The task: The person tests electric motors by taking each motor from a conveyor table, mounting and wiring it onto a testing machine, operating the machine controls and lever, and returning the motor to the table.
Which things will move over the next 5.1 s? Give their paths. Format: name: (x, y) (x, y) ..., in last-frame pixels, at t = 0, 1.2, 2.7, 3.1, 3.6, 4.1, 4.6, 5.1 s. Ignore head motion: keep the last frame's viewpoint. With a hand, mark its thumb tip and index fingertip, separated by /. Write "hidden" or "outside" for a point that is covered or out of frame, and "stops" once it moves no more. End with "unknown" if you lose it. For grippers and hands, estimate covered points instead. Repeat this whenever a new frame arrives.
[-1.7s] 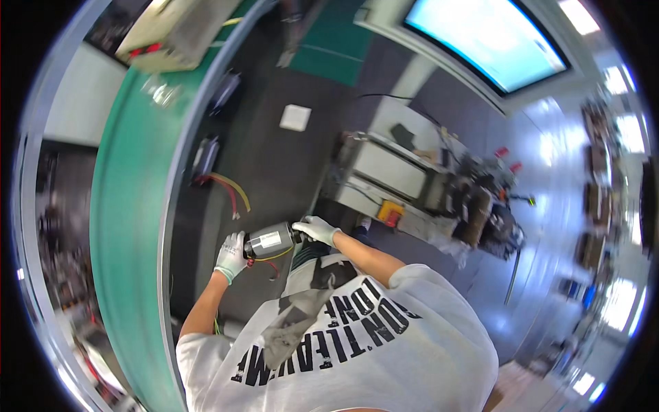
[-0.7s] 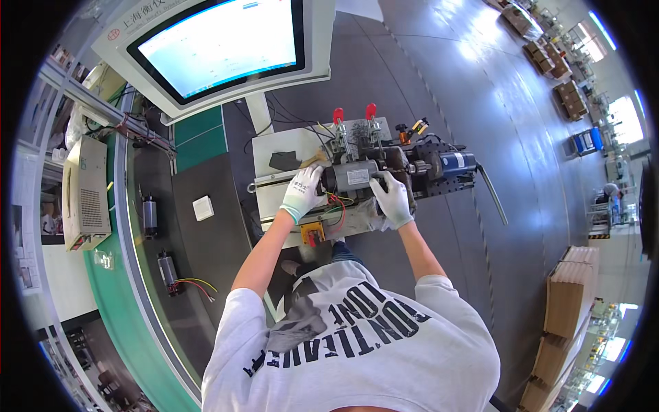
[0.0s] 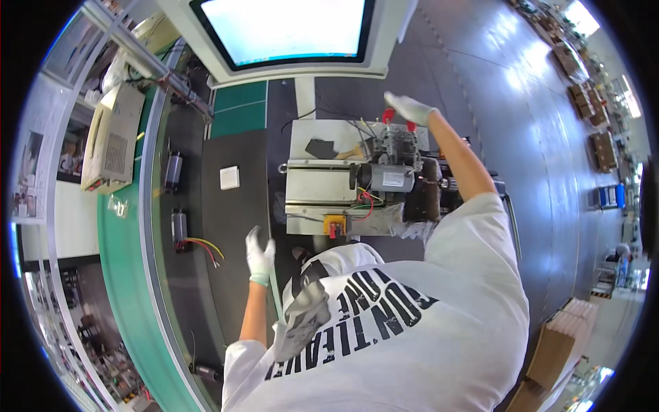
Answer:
left hand: (273, 238)/(262, 226) (315, 247)/(313, 242) (335, 227)/(331, 212) (337, 242)/(336, 235) (340, 240)/(336, 236) (346, 227)/(324, 212) (345, 229)/(326, 211) (244, 187)/(236, 173)
right hand: (387, 99)/(390, 115) (323, 236)/(324, 240) (340, 222)/(345, 225) (345, 230)/(345, 232) (347, 235)/(353, 243) (351, 219)/(356, 219) (343, 222)/(348, 221) (398, 277)/(400, 282)

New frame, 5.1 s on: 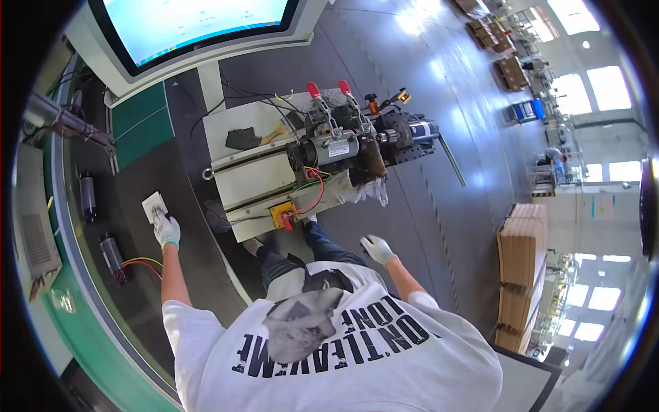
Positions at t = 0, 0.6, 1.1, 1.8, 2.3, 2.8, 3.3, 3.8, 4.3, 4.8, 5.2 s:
grey electric motor with wires: hidden hidden (273, 387) (261, 365) (214, 323) (208, 323) stops
left hand: (173, 218)/(159, 207) (233, 257)/(224, 252) (277, 375)/(277, 380) (256, 354)/(264, 351) (205, 317)/(218, 308) (230, 304)/(235, 303) (203, 250)/(197, 251) (180, 215)/(164, 203) (179, 212)/(162, 201) (183, 185)/(170, 177) (287, 151)/(283, 138)
right hand: (361, 240)/(364, 244) (346, 233)/(348, 229) (305, 227)/(310, 229) (343, 264)/(346, 258) (344, 254)/(347, 253) (285, 207)/(287, 213) (289, 215)/(294, 221) (293, 218)/(293, 224) (291, 217)/(293, 224) (288, 218)/(291, 225) (305, 214)/(306, 220)

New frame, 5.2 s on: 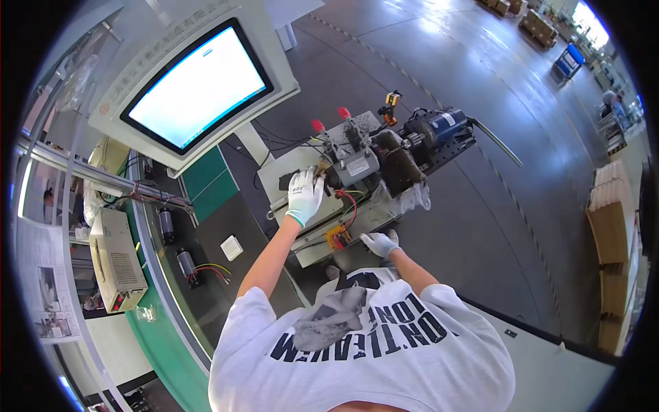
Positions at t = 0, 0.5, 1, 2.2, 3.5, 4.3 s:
grey electric motor with wires: (355, 167) (340, 180) (329, 190) (333, 181) hidden (354, 170)
grey electric motor with wires: hidden hidden hidden hidden (322, 392) (311, 379)
long metal lever: (497, 140) (497, 140) (486, 142) (487, 156) hidden hidden
left hand: (319, 182)/(314, 173) (299, 187)/(295, 190) (283, 201)/(289, 206) (279, 185)/(286, 186) (305, 388)/(307, 389) (310, 372)/(309, 385)
right hand: (361, 235)/(367, 241) (462, 198)/(462, 204) (502, 164)/(507, 165) (488, 184)/(494, 190) (232, 250)/(228, 233) (325, 289)/(324, 283)

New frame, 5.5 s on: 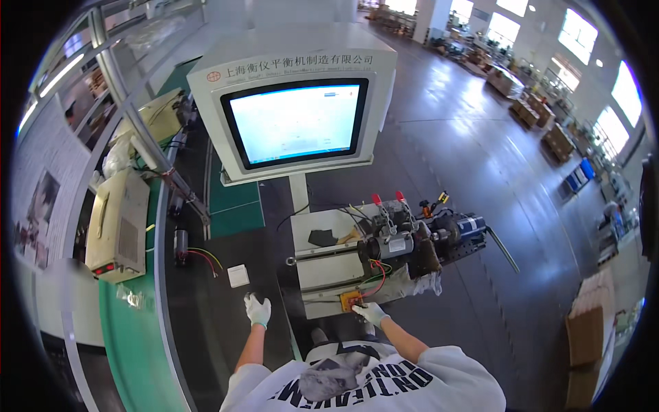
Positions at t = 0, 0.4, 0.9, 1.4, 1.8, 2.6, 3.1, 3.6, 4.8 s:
grey electric motor with wires: (394, 245) (394, 245) (394, 245) (394, 245) (394, 245) (394, 245) (394, 245) (377, 246) (368, 248)
left hand: (266, 298)/(253, 291) (256, 287)/(243, 274) (257, 287)/(245, 271) (255, 283)/(244, 270) (252, 280)/(241, 268) (360, 303)/(358, 299) (350, 288)/(345, 279) (334, 244)/(330, 241) (322, 238)/(320, 237)
right hand: (352, 307)/(356, 313) (356, 306)/(358, 312) (357, 306)/(360, 312) (356, 304)/(359, 312) (353, 305)/(357, 314) (348, 312)/(350, 310) (342, 311)/(349, 317) (434, 300)/(434, 306) (494, 280)/(497, 286)

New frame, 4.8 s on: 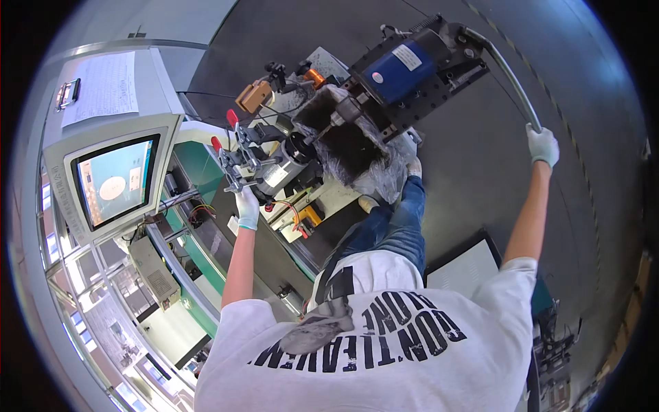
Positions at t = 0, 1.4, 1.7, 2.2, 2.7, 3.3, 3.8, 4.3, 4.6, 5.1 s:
left hand: (243, 181)/(247, 175) (339, 320)/(342, 319) (386, 320)/(395, 316) (399, 297)/(412, 295) (342, 331)/(346, 339) (332, 320)/(341, 322) (351, 327)/(354, 322) (398, 405)/(396, 404) (374, 393)/(383, 394) (339, 359)/(338, 357)
right hand: (527, 124)/(536, 131) (288, 243)/(291, 235) (246, 214)/(238, 203) (254, 216)/(239, 207) (267, 253)/(258, 241) (311, 297)/(296, 292) (306, 297)/(292, 295) (303, 300)/(297, 297) (305, 297)/(299, 296) (327, 225)/(334, 222)

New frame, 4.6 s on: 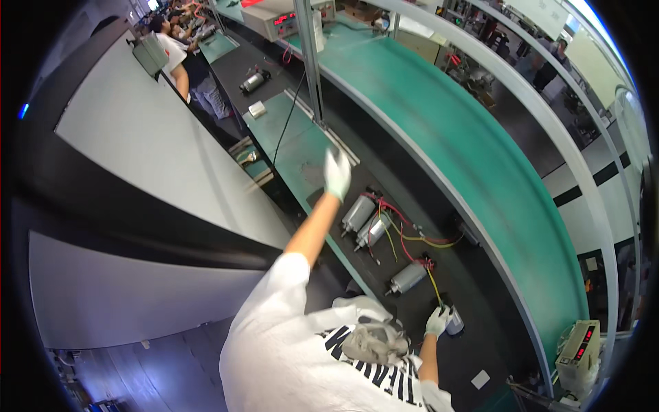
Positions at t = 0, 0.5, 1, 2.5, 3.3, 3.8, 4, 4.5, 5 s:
left hand: (344, 156)/(331, 149) (404, 242)/(406, 236) (441, 359)/(444, 356) outside outside outside outside outside outside
right hand: (437, 308)/(446, 305) (387, 386)/(382, 382) (379, 411)/(377, 402) outside outside outside outside outside outside

